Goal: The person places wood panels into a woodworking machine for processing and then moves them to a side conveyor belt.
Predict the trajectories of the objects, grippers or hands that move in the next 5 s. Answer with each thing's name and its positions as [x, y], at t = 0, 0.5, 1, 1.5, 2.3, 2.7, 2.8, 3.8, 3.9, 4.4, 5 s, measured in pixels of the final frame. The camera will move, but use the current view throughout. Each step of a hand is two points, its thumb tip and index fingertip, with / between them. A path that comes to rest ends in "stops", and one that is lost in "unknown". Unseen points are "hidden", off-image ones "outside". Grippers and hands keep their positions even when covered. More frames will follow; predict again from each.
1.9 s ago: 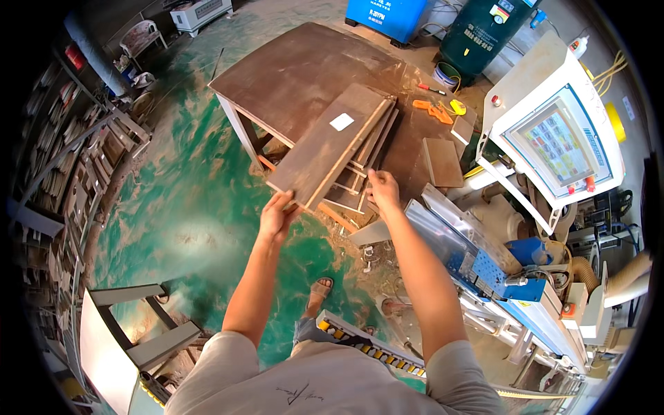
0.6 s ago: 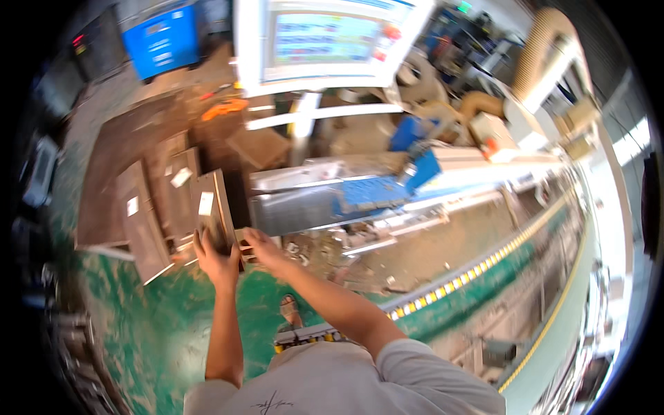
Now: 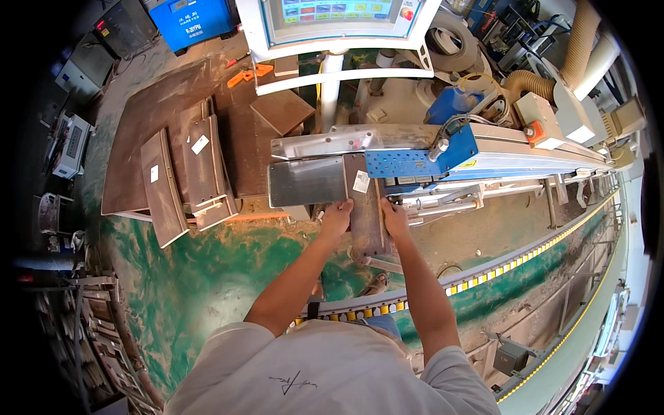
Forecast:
short brown wood panel with white label: [365, 202] [433, 193] [483, 196] [514, 206] [514, 206] [514, 206] [514, 206] [514, 206] [514, 206] [514, 206] hidden
short brown wood panel with white label: [205, 159] [205, 159] [205, 159] [205, 159] [204, 188] [302, 227] [322, 223] [446, 196] [457, 193] [495, 204] [509, 216]
left hand: [350, 200]/[351, 204] [378, 194]/[370, 200] [414, 192]/[409, 196] [438, 191]/[432, 204] [243, 211]/[216, 194] [297, 230]/[292, 225] [316, 218]/[316, 221] [395, 192]/[386, 199] [400, 191]/[393, 197] [445, 185]/[441, 195] [264, 182]/[241, 176]
right hand: [382, 200]/[380, 206] [407, 190]/[401, 203] [443, 187]/[436, 198] [491, 204]/[488, 200] [297, 236]/[296, 239] [334, 214]/[331, 221] [351, 211]/[346, 219] [422, 189]/[416, 203] [430, 187]/[423, 200] [468, 184]/[460, 196] [420, 257]/[421, 240]

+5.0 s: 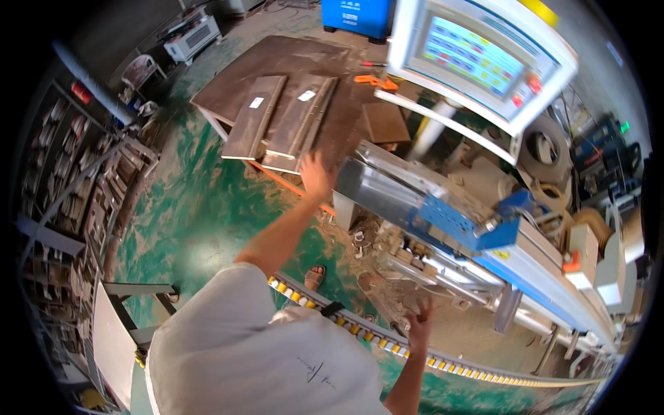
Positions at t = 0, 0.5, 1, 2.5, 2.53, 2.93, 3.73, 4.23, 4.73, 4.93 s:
long brown wood panel with white label: [254, 116] [254, 116] [254, 116] [254, 116] [254, 116] [254, 116] [246, 122] [295, 177] [383, 249] [394, 251]
long narrow brown wood panel with white label: [300, 116] [287, 124] [316, 206] [488, 298] [489, 300] [503, 319] stops
left hand: [334, 166]/[320, 149] [294, 176]/[285, 156] [307, 195]/[311, 202] [452, 259]/[444, 258] [455, 259]/[446, 259] [466, 262]/[457, 264] [234, 158]/[239, 157] [279, 253]/[293, 237] [383, 225]/[381, 233] [388, 223]/[387, 231]
right hand: [413, 309]/[423, 296] [320, 221]/[322, 221] [345, 206]/[347, 220] [475, 272]/[463, 280] [477, 272]/[464, 280] [501, 292]/[500, 289] [309, 207]/[313, 206] [341, 177]/[344, 192] [417, 253]/[413, 266] [426, 252]/[416, 261]

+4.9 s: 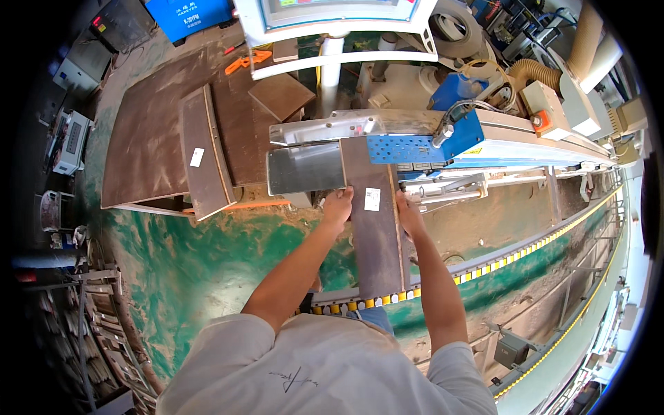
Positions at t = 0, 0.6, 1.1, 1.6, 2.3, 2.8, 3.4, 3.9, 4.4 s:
long brown wood panel with white label: [376, 218] [459, 208] [504, 219] [509, 225] stops
long brown wood panel with white label: [205, 153] [205, 153] [205, 153] [205, 153] [242, 206] [350, 225] [392, 222] [438, 225] [553, 209]
left hand: [349, 187]/[353, 194] [391, 184]/[386, 186] [440, 173]/[435, 178] [301, 207]/[300, 202] [280, 266]/[279, 249] [322, 206]/[329, 208] [365, 186]/[362, 190] [410, 182]/[405, 185] [435, 162]/[432, 169]
right hand: [402, 192]/[397, 203] [439, 189]/[432, 200] [479, 184]/[473, 190] [456, 253]/[461, 244] [264, 181]/[277, 183] [378, 204]/[383, 216] [417, 205]/[413, 218] [455, 199]/[447, 211] [488, 318]/[483, 317]

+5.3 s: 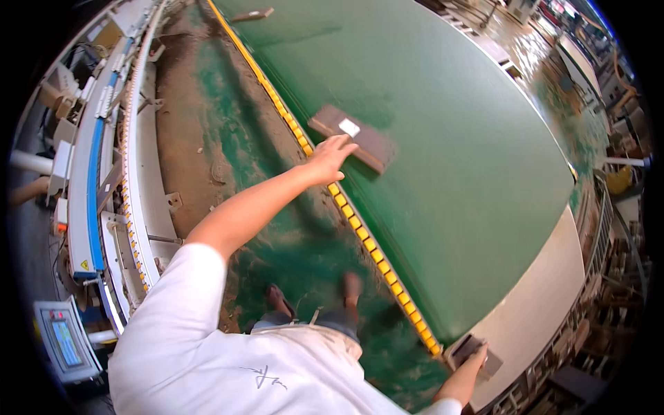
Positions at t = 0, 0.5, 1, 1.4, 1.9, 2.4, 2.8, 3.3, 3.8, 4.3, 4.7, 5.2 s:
short grooved brown wood panel with white label: [473, 358] [500, 300] [167, 264] [114, 335] [92, 330] [71, 276] [74, 251] [63, 284] stops
short grooved brown wood panel with white label: [354, 137] [379, 170] [145, 346] [155, 392] [159, 389] [159, 389] [159, 389] [159, 389] [149, 368] [138, 310] [131, 302] [123, 268]
left hand: [342, 171]/[355, 144] [362, 193]/[375, 146] [158, 347]/[159, 357] [157, 386]/[158, 399] [136, 325]/[144, 323] [122, 291]/[128, 290] [114, 262]/[122, 263] [170, 373]/[172, 369] [162, 361]/[164, 363] [136, 320]/[144, 318] [131, 315]/[138, 314] [123, 283]/[130, 283]
right hand: [487, 339]/[478, 352] [508, 299]/[519, 283] [191, 230]/[202, 229] [129, 302]/[138, 293] [125, 306]/[135, 304] [112, 272]/[122, 268] [107, 246]/[116, 241] [125, 262]/[126, 262] [142, 349]/[150, 345] [127, 303]/[137, 297] [121, 296]/[132, 292] [110, 264]/[121, 261]

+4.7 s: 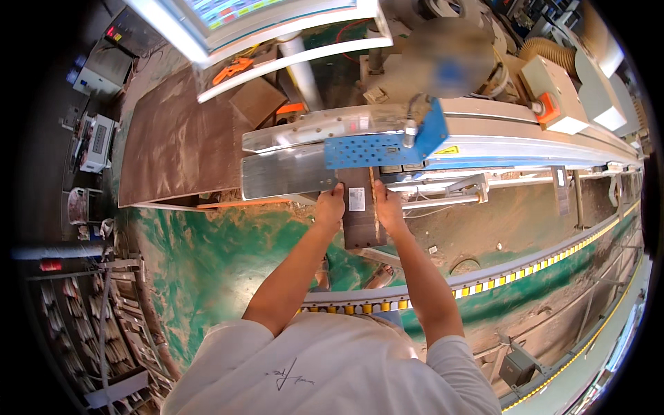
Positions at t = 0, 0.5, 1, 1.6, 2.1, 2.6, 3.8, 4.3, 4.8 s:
short grooved brown wood panel with white label: [361, 199] [419, 202] [475, 200] hidden hidden hidden hidden hidden hidden
small brown wood panel with white label: hidden hidden hidden outside outside hidden [305, 195] [392, 188] [465, 198]
small brown wood panel with white label: hidden hidden hidden outside outside outside [212, 161] stops
left hand: [339, 183]/[341, 189] [399, 178]/[395, 186] [453, 216]/[452, 228] [355, 387]/[366, 385] outside outside [319, 195]/[321, 207] [362, 187]/[360, 193] [417, 177]/[412, 187]
right hand: [377, 181]/[377, 197] [438, 177]/[432, 193] [478, 320]/[471, 318] outside outside/[213, 414] outside [367, 184]/[373, 193] [398, 180]/[395, 195] [452, 174]/[447, 187]

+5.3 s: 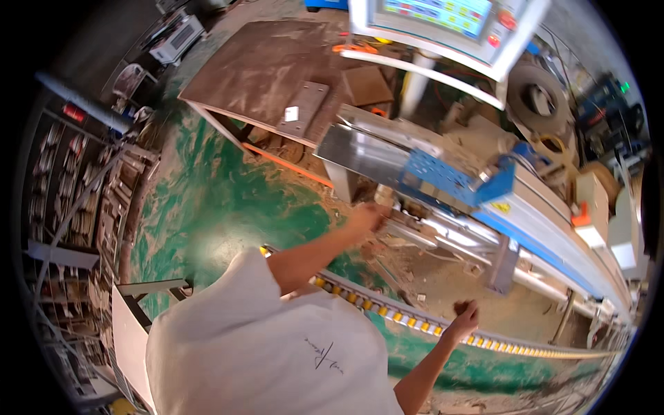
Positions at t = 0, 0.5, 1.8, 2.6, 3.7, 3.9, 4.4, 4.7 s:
small brown wood panel with white label: [303, 109] [294, 120] [438, 217] [494, 243] hidden hidden hidden hidden
short brown wood panel with white label: outside outside outside outside outside [177, 410] [368, 330] [401, 221]
short brown wood panel with white label: hidden hidden hidden hidden outside outside [289, 152] [310, 111]
left hand: [386, 206]/[386, 214] [289, 145]/[293, 148] [430, 203]/[420, 211] [474, 238]/[470, 245] [211, 403]/[205, 414] outside [289, 178]/[270, 153] [320, 129]/[301, 114]
right hand: [476, 300]/[463, 304] [341, 214]/[343, 217] [451, 213]/[440, 227] [432, 375]/[427, 368] [158, 368]/[160, 362] [186, 412]/[192, 407] [372, 347]/[370, 340] [415, 227]/[415, 236]

